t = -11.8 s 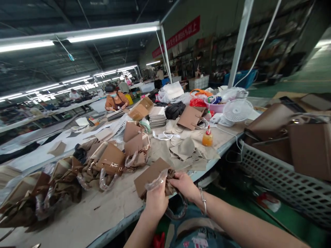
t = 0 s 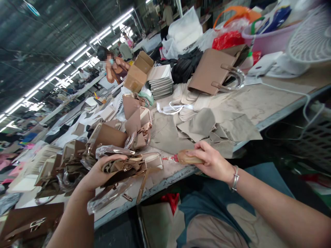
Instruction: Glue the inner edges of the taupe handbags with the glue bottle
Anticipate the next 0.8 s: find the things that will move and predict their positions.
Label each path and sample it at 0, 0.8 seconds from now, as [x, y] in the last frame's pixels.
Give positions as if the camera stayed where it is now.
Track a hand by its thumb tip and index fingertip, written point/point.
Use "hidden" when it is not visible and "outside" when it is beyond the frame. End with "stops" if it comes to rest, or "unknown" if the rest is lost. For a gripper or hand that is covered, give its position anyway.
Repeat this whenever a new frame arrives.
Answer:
taupe handbag with wrapped handles: [133, 172] [138, 167]
amber glue bottle with red nozzle: [188, 158] [174, 153]
left hand: [126, 169]/[127, 160] [130, 165]/[134, 158]
right hand: [197, 160]/[187, 155] [180, 154]/[173, 154]

